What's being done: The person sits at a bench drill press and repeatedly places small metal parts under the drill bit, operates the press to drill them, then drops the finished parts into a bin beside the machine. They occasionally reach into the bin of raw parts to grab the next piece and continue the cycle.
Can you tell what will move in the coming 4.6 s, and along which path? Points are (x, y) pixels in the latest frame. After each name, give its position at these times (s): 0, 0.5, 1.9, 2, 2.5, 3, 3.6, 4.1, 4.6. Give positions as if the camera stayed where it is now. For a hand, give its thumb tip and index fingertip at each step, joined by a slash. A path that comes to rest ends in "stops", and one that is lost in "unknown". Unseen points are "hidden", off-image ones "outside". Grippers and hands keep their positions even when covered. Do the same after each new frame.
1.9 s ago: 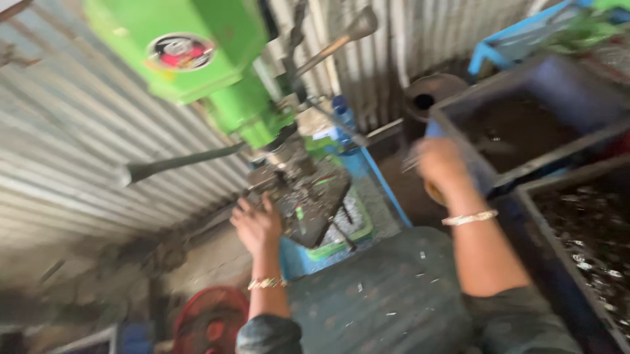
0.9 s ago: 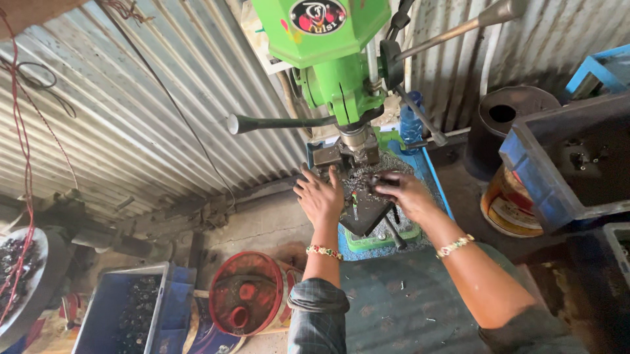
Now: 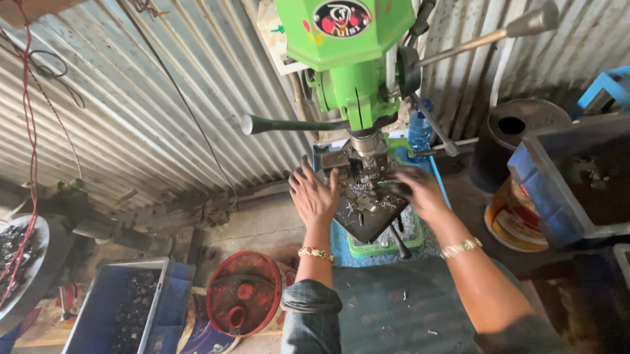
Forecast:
drill press feed lever with knob: (477, 42) (467, 64) (440, 116) (441, 114) (441, 113) (439, 117) (434, 126) (477, 58) (477, 58)
small metal part: (366, 171) (366, 171) (366, 171) (366, 171) (366, 171) (366, 171) (366, 171) (366, 171) (373, 184)
left hand: (336, 170)/(302, 159) (340, 180)/(317, 161) (334, 180)/(312, 163) (334, 179)/(312, 161) (334, 177)/(311, 157) (336, 178)/(314, 160) (335, 178)/(313, 163) (322, 200)/(287, 193) (335, 189)/(301, 182)
right hand: (400, 174)/(401, 167) (526, 67)/(515, 63) (501, 145)/(477, 158) (500, 144)/(477, 156) (500, 149)/(477, 159) (499, 158)/(477, 167) (488, 171)/(470, 186) (413, 200)/(413, 187) (370, 194)/(369, 188)

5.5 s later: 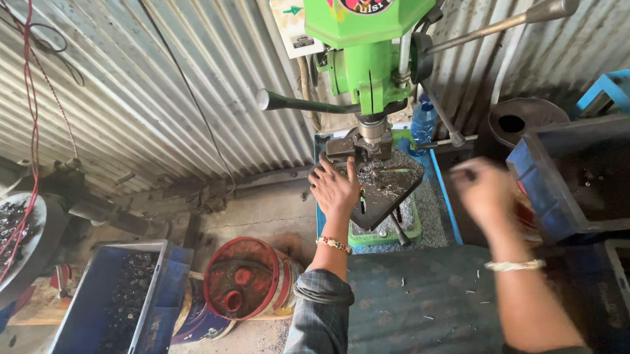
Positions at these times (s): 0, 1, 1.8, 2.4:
left hand: (351, 159)/(317, 155) (350, 160)/(318, 156) (360, 155)/(326, 155) (368, 144)/(337, 135)
right hand: (460, 179)/(461, 174) (383, 151)/(380, 153) (391, 151)/(389, 147) (566, 70)/(576, 59)

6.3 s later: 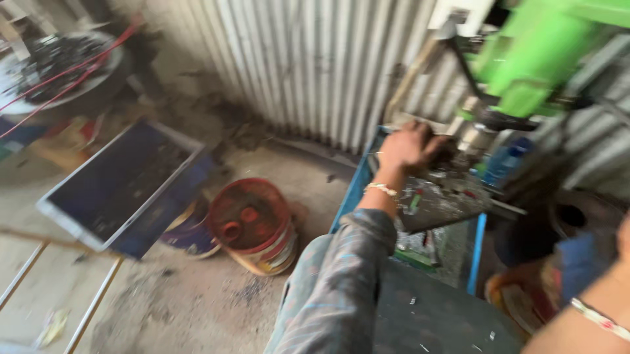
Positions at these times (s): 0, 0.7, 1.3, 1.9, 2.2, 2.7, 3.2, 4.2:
small metal part: hidden hidden hidden (456, 175) (463, 181) (531, 228) hidden hidden
left hand: (448, 135)/(430, 131) (442, 142)/(425, 135) (433, 137)/(414, 126) (433, 163)/(401, 139) (433, 160)/(398, 138) (431, 159)/(396, 139) stops

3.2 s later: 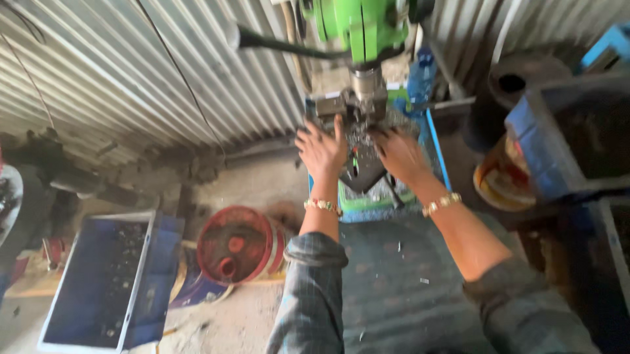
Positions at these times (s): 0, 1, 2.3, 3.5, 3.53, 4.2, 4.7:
drill press feed lever with knob: outside outside outside outside outside outside (494, 24)
left hand: (339, 118)/(302, 120) (337, 115)/(301, 118) (340, 107)/(321, 96) (341, 106)/(325, 94) (341, 105)/(325, 94) (342, 105)/(326, 92) (344, 103)/(320, 85)
right hand: (377, 144)/(372, 134) (370, 118)/(369, 114) (567, 4)/(533, 26) (569, 31)/(528, 55) (569, 31)/(528, 55) (568, 44)/(527, 64) (549, 68)/(520, 88)

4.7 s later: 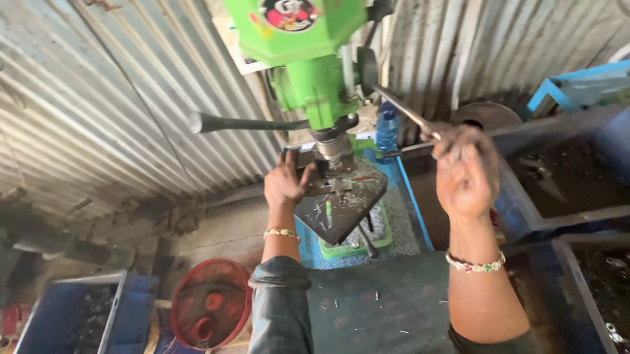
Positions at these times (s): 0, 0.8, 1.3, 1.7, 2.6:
drill press feed lever with knob: (418, 120) (426, 48) stops
small metal part: hidden hidden (347, 191) (569, 183) hidden
left hand: (313, 165)/(291, 149) (315, 177)/(281, 180) (310, 176)/(271, 173) (297, 187)/(282, 167) (286, 177)/(267, 167)
right hand: (473, 148)/(456, 162) (348, 178)/(352, 157) (347, 208)/(346, 200) (524, 214)/(538, 199) (617, 341)/(596, 301)

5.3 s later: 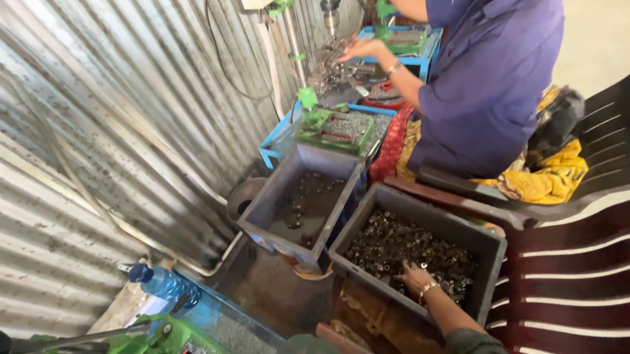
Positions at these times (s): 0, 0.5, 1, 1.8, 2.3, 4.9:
handful of small metal parts: (415, 268) (425, 259) (368, 266) outside outside outside
right hand: (401, 278)/(381, 271) (405, 261)/(421, 240) (354, 288)/(349, 262) outside outside (377, 282)/(361, 257)

